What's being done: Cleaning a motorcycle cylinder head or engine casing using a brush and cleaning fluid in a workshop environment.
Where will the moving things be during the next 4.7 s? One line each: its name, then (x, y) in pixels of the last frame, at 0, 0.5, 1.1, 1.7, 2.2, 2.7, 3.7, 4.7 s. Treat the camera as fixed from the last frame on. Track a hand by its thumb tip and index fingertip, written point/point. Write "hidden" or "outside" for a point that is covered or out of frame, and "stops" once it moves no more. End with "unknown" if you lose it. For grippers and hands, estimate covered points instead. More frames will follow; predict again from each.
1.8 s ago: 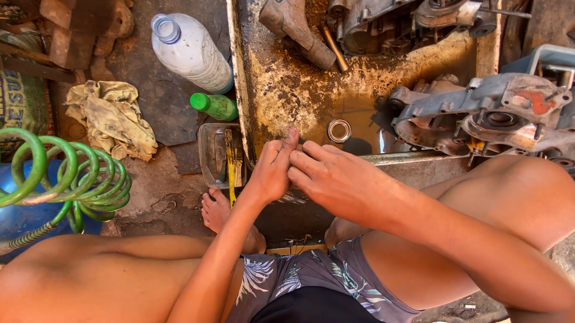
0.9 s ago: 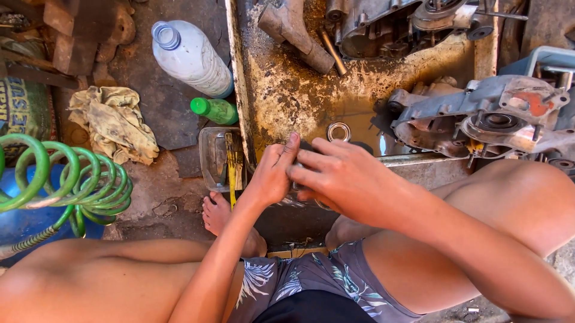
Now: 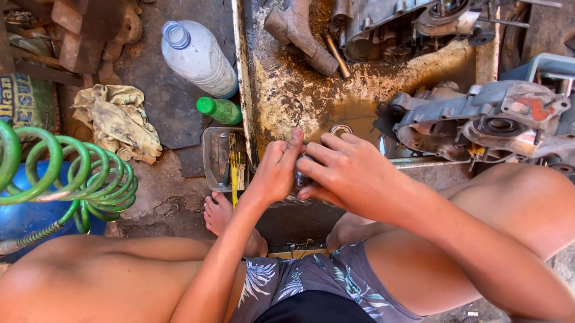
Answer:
left hand: (299, 132)/(302, 176) (298, 130)/(299, 175) (297, 129)/(297, 174) (294, 130)/(294, 175) (289, 128)/(291, 171) (292, 130)/(295, 174) (309, 138)/(307, 170) (287, 131)/(292, 164)
right hand: (299, 188)/(309, 167) (300, 181)/(311, 165) (307, 174)/(308, 168) (298, 175)/(304, 164) (295, 176)/(306, 167) (305, 176)/(304, 172) (315, 172)/(309, 165) (309, 177)/(307, 162)

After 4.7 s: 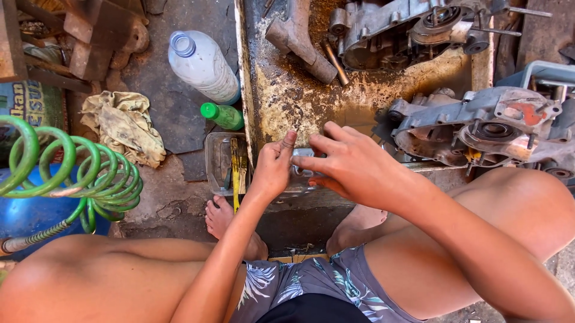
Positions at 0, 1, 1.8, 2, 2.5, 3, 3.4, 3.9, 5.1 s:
silver metal casing with holes: (301, 175) (306, 171) (302, 143) (308, 151) (296, 144) (312, 160) (304, 164) (289, 171) (287, 167)
left hand: (289, 134)/(294, 166) (280, 130)/(293, 160) (247, 116)/(280, 128) (261, 116)/(287, 138) (251, 128)/(267, 134) (300, 157)/(302, 161) (302, 170)/(292, 171) (289, 178)/(275, 181) (256, 187)/(252, 186)
right hand: (311, 177)/(309, 163) (319, 144)/(326, 129) (328, 184)/(313, 125) (339, 184)/(310, 131) (324, 144)/(324, 115) (317, 123)/(321, 115) (314, 131)/(325, 127) (297, 139)/(301, 133) (257, 161)/(258, 152)

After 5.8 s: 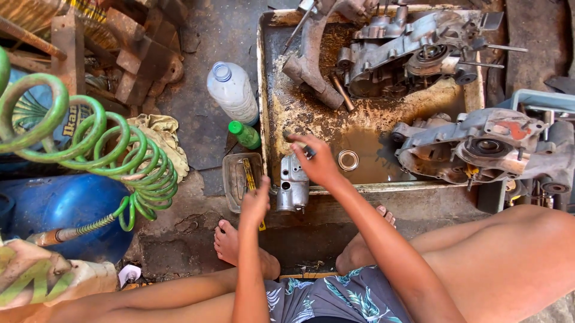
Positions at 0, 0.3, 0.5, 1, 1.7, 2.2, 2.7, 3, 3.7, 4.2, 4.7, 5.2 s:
silver metal casing with holes: (293, 183) (293, 178) (297, 176) (296, 163) (307, 147) (308, 157) (305, 164) (307, 159) (299, 144) (299, 142) (297, 138) (291, 137)
paintbrush with black-tipped wooden handle: (300, 145) (320, 140) (321, 138) (345, 114) (399, 115) (380, 135) (356, 176) (397, 139) (379, 119) (373, 141) (349, 151) (362, 132)
left hand: (269, 178)/(267, 193) (287, 188)/(283, 203) (290, 185)/(286, 194) (277, 164)/(287, 169) (267, 153)/(278, 146) (283, 184)/(279, 158) (267, 182)/(269, 165) (271, 180)/(276, 164) (257, 150)/(267, 155) (263, 160)/(269, 152) (260, 156)/(266, 146) (246, 150)/(244, 182)
right hand: (293, 147)/(289, 138) (315, 139)/(312, 132) (316, 138)/(312, 129) (341, 110)/(332, 106) (384, 116)/(375, 113) (364, 141)/(354, 132) (345, 174)/(336, 173) (384, 138)/(378, 135) (366, 119)/(363, 117) (369, 147)/(360, 137) (348, 155)/(340, 150) (357, 134)/(351, 127)

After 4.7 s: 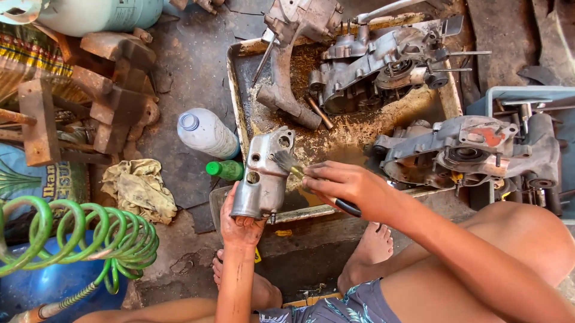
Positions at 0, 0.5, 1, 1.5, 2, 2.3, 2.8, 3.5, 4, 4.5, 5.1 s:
silver metal casing with holes: (265, 175) (257, 180) (256, 176) (259, 176) (262, 179) (276, 184) (290, 198) (292, 197) (285, 193) (290, 200) (279, 197)
paintbrush with black-tipped wooden handle: (317, 184) (329, 158) (321, 203) (317, 203) (319, 184) (319, 188) (335, 156) (326, 182) (352, 155) (355, 157) (359, 166)
left hand: (235, 192)/(241, 180) (219, 189)/(221, 226) (220, 193)/(221, 228) (231, 194)/(235, 183) (226, 189)/(225, 225) (243, 200)/(250, 188) (266, 193)/(283, 200) (252, 200)/(286, 196) (261, 190)/(262, 207) (270, 221)/(272, 195) (248, 204)/(263, 197)
right hand: (316, 189)/(307, 185) (324, 160)/(317, 155) (312, 204)/(306, 201) (302, 205)/(296, 202) (308, 189)/(304, 188) (309, 194)/(301, 194) (323, 161)/(322, 159) (316, 189)/(311, 189) (343, 157)/(339, 156) (342, 160)/(336, 157) (347, 169)/(341, 164)

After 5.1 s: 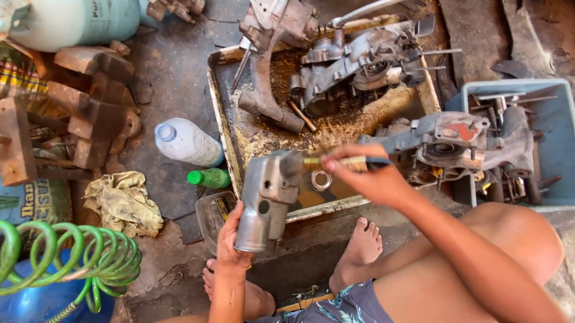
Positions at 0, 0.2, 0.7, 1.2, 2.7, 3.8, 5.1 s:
silver metal casing with holes: (268, 199) (257, 195) (265, 200) (285, 197) (283, 196) (271, 205) (273, 212)
paintbrush with black-tipped wooden handle: (340, 163) (345, 146) (336, 148) (315, 167) (323, 157) (327, 167) (334, 155)
left hand: (237, 208)/(251, 201) (223, 214)/(234, 204) (256, 219)/(263, 234) (295, 232)/(283, 246) (252, 202)/(265, 226) (238, 205)/(259, 225) (250, 222)/(248, 202)
right hand: (328, 167)/(322, 162) (333, 150)/(327, 141) (326, 141)/(321, 155) (306, 201)/(296, 164) (315, 159)/(314, 158) (322, 165)/(319, 169) (324, 152)/(323, 162)

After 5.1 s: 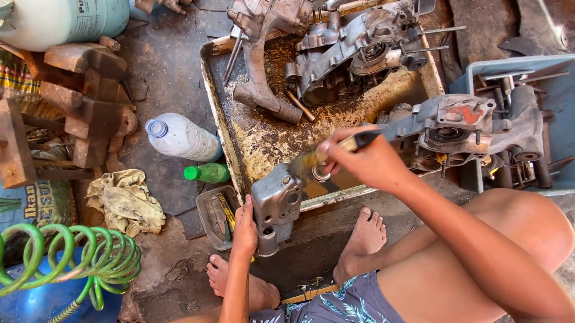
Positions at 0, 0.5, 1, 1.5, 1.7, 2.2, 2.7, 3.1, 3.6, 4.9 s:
silver metal casing with holes: (276, 206) (271, 218) (267, 225) (272, 234) (270, 232) (274, 243) (267, 230) (263, 218) (272, 222) (279, 213)
paintbrush with black-tipped wooden handle: (334, 150) (335, 151) (318, 156) (314, 145) (312, 228) (303, 223) (313, 221) (314, 220) (312, 191) (329, 141)
left hand: (253, 217)/(250, 197) (251, 198)/(259, 203) (253, 204)/(261, 207) (254, 203)/(263, 207) (255, 203)/(264, 207) (258, 202)/(268, 206) (259, 201)/(269, 205) (260, 204)/(270, 207) (263, 205)/(273, 207) (266, 211)/(276, 212)
right hand: (324, 147)/(323, 157) (327, 151)/(324, 152) (307, 158)/(306, 160) (302, 145)/(308, 152) (306, 237)/(301, 232) (293, 225)/(302, 231) (307, 224)/(312, 229) (308, 231)/(307, 226) (310, 203)/(309, 203) (316, 150)/(315, 149)

